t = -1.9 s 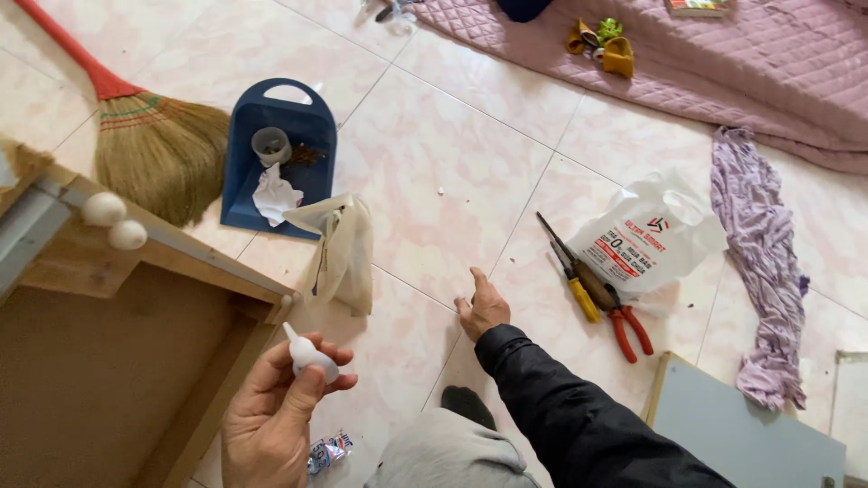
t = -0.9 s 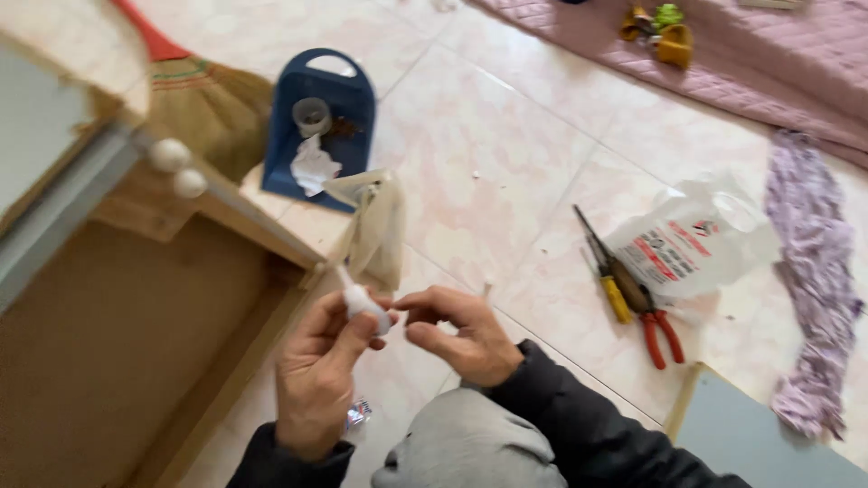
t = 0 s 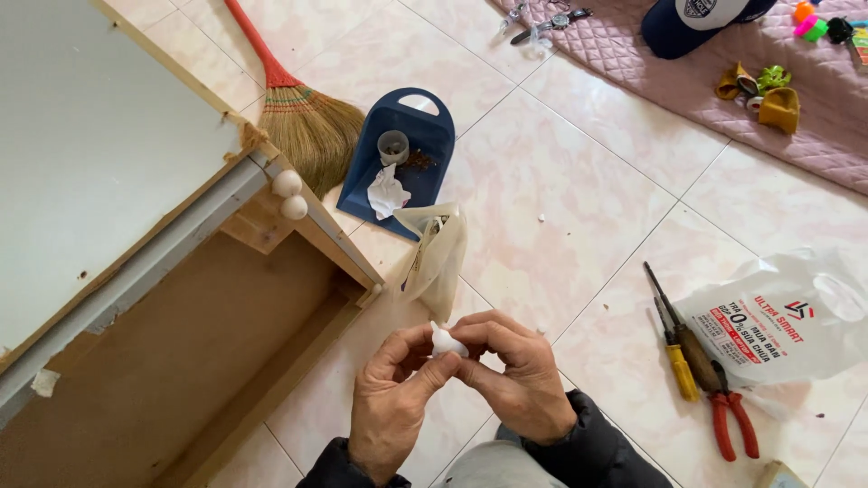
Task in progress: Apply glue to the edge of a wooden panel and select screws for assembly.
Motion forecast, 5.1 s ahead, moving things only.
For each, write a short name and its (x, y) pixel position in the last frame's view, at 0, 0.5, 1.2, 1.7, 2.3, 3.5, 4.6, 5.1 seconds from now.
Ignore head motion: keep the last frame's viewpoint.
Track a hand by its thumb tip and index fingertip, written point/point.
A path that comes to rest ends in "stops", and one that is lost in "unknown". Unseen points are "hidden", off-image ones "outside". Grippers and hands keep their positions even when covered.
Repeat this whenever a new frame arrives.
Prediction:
small white glue bottle: (446, 344) (446, 351) (412, 333) (341, 358) (322, 365) (241, 360) (282, 341) (288, 338)
left hand: (452, 366)/(447, 333) (455, 371)/(447, 348) (418, 352)/(419, 323) (354, 384)/(354, 357) (331, 386)/(336, 352) (248, 401)/(244, 370) (284, 376)/(284, 347) (287, 369)/(294, 347)
right hand: (448, 367)/(449, 346) (451, 374)/(448, 360) (427, 365)/(419, 344) (464, 368)/(455, 320) outside (269, 365)/(246, 328) (312, 357)/(300, 310) (325, 382)/(300, 318)

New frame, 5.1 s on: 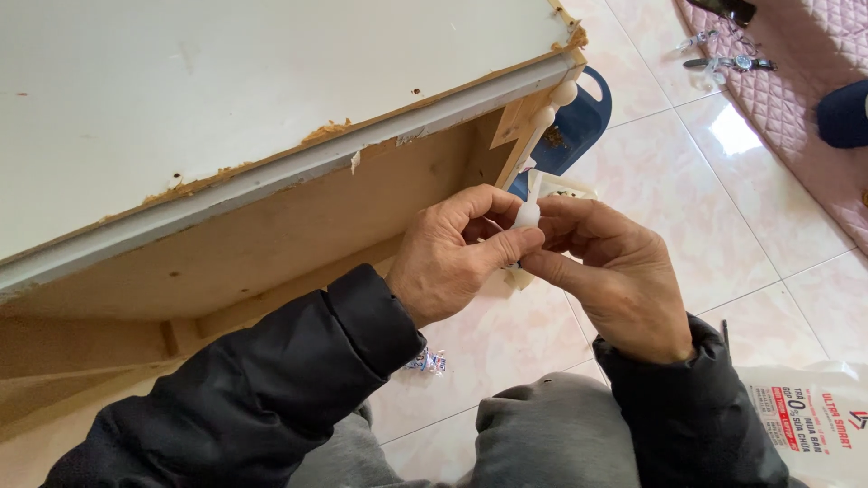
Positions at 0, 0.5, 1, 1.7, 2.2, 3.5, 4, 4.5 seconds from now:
small white glue bottle: (526, 218) (535, 234) (537, 242) (618, 172) (703, 39) (702, 15) (698, 18) (705, 16)
left hand: (532, 241)/(531, 228) (537, 259)/(543, 228) (536, 261)/(543, 232) (533, 215)/(532, 177) (468, 110)/(466, 66) (449, 95)/(458, 66) stops
right hand: (532, 270)/(533, 207) (529, 261)/(535, 212) (539, 264)/(533, 214) (611, 204)/(621, 163) (695, 75)/(717, 24) (704, 34)/outside (697, 43)/(710, 1) (702, 32)/outside

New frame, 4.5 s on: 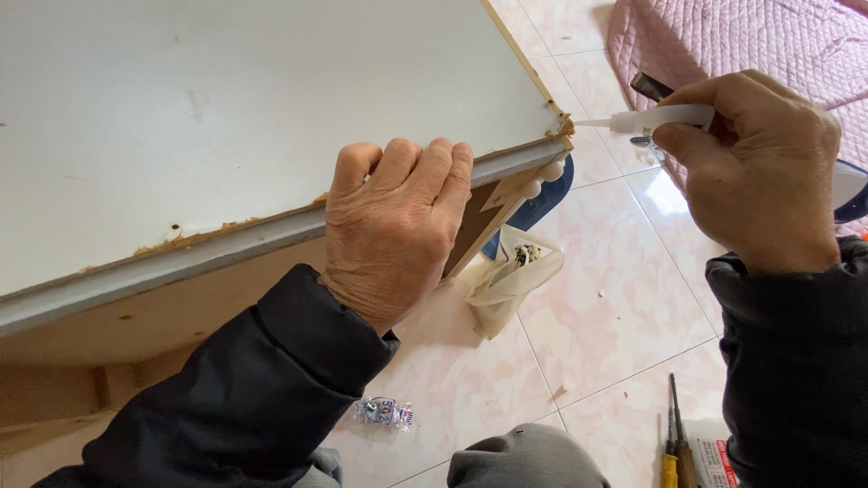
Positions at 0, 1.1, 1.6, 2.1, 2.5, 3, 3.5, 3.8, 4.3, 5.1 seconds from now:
small white glue bottle: (660, 119) (596, 208) (563, 252) (548, 268) (543, 268) (541, 263) (556, 288) (536, 297) (485, 326) (458, 367)
beige translucent plastic bag: (514, 277) (514, 277) (514, 277) (514, 277) (514, 277) (514, 277) (514, 277) (514, 277) (514, 277) (581, 308)
left hand: (448, 169)/(462, 145) (471, 189)/(475, 149) (537, 293)/(517, 253) (396, 220)/(368, 176) (337, 169)/(326, 152) (433, 456)/(393, 393) (515, 322)/(510, 279) (533, 315)/(555, 283) (483, 341)/(486, 326) (453, 382)/(461, 371)
right hand: (658, 132)/(671, 108) (612, 220)/(599, 198) (577, 267)/(559, 243) (562, 280)/(554, 266) (557, 281)/(549, 267) (553, 278)/(547, 263) (559, 308)/(545, 279) (536, 322)/(523, 300) (505, 330)/(498, 286) (566, 354)/(566, 355)

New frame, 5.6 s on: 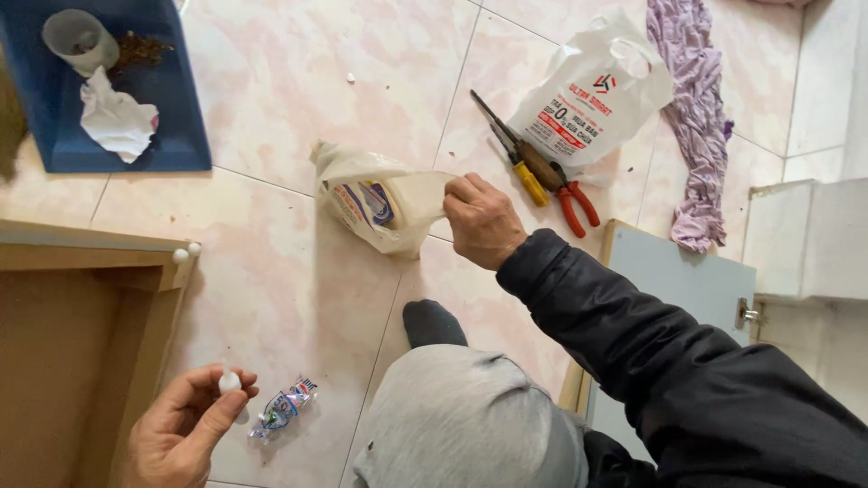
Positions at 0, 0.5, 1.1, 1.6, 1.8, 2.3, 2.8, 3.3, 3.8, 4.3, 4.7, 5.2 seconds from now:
small white glue bottle: (231, 386) (249, 368) (234, 384) (175, 423) (167, 424) (172, 408) (160, 428) (185, 426) (207, 420) (222, 432) (228, 428) (246, 427)
beige translucent plastic bag: (381, 201) (534, 217) (540, 222) stops
white plastic bag with red print: (594, 98) (594, 98) (594, 98) (594, 93) (590, 76) (593, 45) (434, 76) stops
clear plastic bag of screws: hidden hidden hidden hidden (573, 148) (573, 148) (566, 146) (566, 118) (496, 76) (389, 196) (357, 202) (379, 227)
left hand: (234, 409)/(229, 373) (250, 390)/(252, 357) (236, 403)/(238, 373) (183, 434)/(200, 409) (127, 428)/(148, 403) (102, 406)/(123, 381) (113, 430)/(129, 411) (189, 437)/(195, 420) (210, 436)/(209, 411) (224, 446)/(226, 418) (235, 447)/(230, 418) (252, 443)/(251, 417)
right hand: (449, 205)/(451, 211) (611, 215)/(608, 220) (653, 193)/(639, 170) (624, 97)/(659, 75) (622, 72)/(635, 65) (622, 33)/(666, 15) (594, 137)/(595, 134) (595, 93)/(607, 93) (496, 138)/(503, 145) (413, 272)/(417, 270) (381, 269)/(369, 241) (369, 274)/(403, 270)

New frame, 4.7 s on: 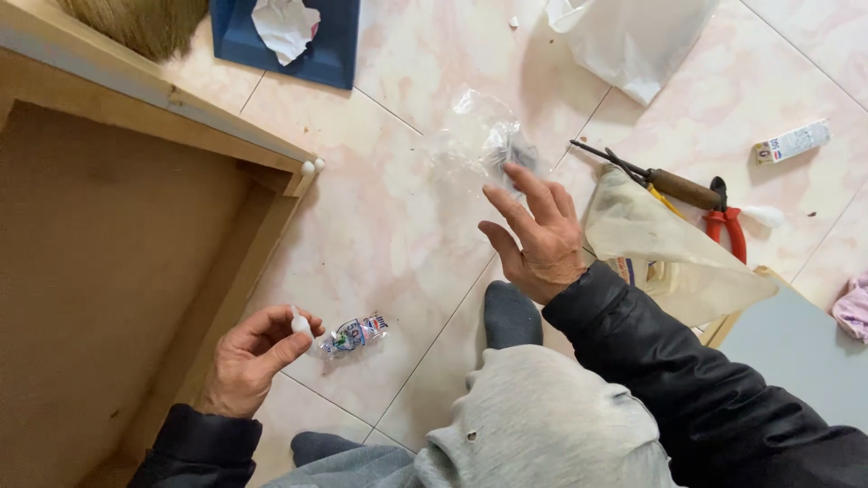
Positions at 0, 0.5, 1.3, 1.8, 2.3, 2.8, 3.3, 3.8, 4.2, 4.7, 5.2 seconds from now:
small white glue bottle: (301, 325) (317, 330) (340, 325) (340, 324) (326, 318) (303, 324) (272, 346) (268, 350) (272, 347) (272, 346) (280, 353)
clear plastic bag of screws: (486, 144) (497, 178) (484, 152) stops
left hand: (303, 344)/(305, 316) (318, 346)/(323, 323) (346, 341)/(347, 320) (348, 342)/(348, 320) (330, 335)/(333, 307) (320, 350)/(327, 303) (306, 348)/(320, 327) (305, 349)/(320, 327) (309, 348)/(325, 326) (312, 349)/(327, 328) (313, 351)/(319, 340)
right hand: (486, 224)/(486, 190) (469, 225)/(502, 232) (535, 164)/(524, 164) (509, 152)/(514, 147) (512, 147)/(508, 136) (445, 255)/(418, 246) (353, 328)/(329, 322) (346, 334)/(326, 326) (346, 331)/(328, 327) (347, 332)/(328, 330) (348, 327)/(328, 339)

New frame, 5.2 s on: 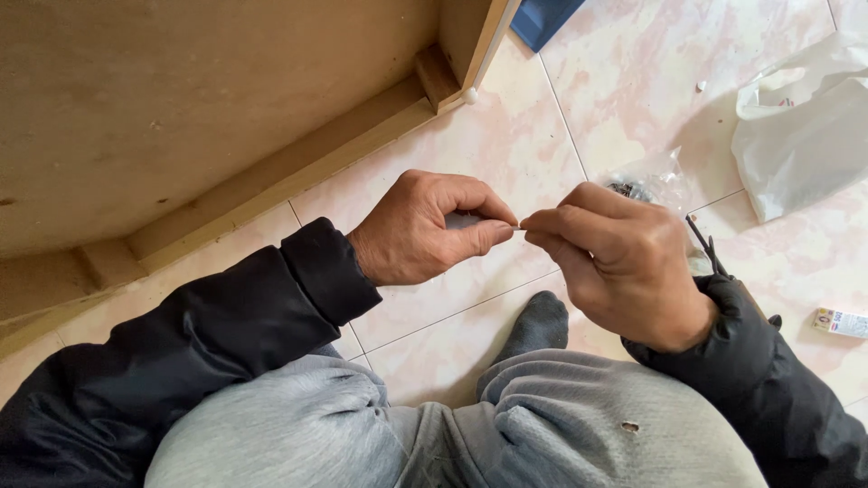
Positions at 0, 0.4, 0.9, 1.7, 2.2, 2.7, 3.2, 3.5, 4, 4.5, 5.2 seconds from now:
small white glue bottle: (465, 221) (462, 234) (470, 248) (473, 258) (457, 235) (460, 234) (462, 236) (461, 236) (464, 248) (462, 254) (469, 256)
small dark screw: (519, 228) (514, 242) (522, 253) (523, 261) (522, 234) (525, 236) (524, 240) (523, 241) (517, 249) hidden hidden
left hand: (499, 235)/(507, 230) (497, 248)/(500, 245) (501, 256)/(500, 254) (510, 267)/(510, 269) (500, 244)/(509, 241) (501, 246)/(516, 236) (502, 249)/(513, 238) (500, 249)/(515, 239) (499, 258)/(505, 250) (511, 266)/(513, 273) (517, 263)/(519, 273)
right hand: (543, 233)/(530, 231) (536, 250)/(522, 244) (538, 265)/(527, 264) (542, 274)/(528, 267) (541, 248)/(534, 236) (550, 245)/(540, 238) (549, 251)/(536, 245) (548, 251)/(536, 244) (537, 260)/(530, 258) (565, 272)/(539, 279) (561, 265)/(538, 271)

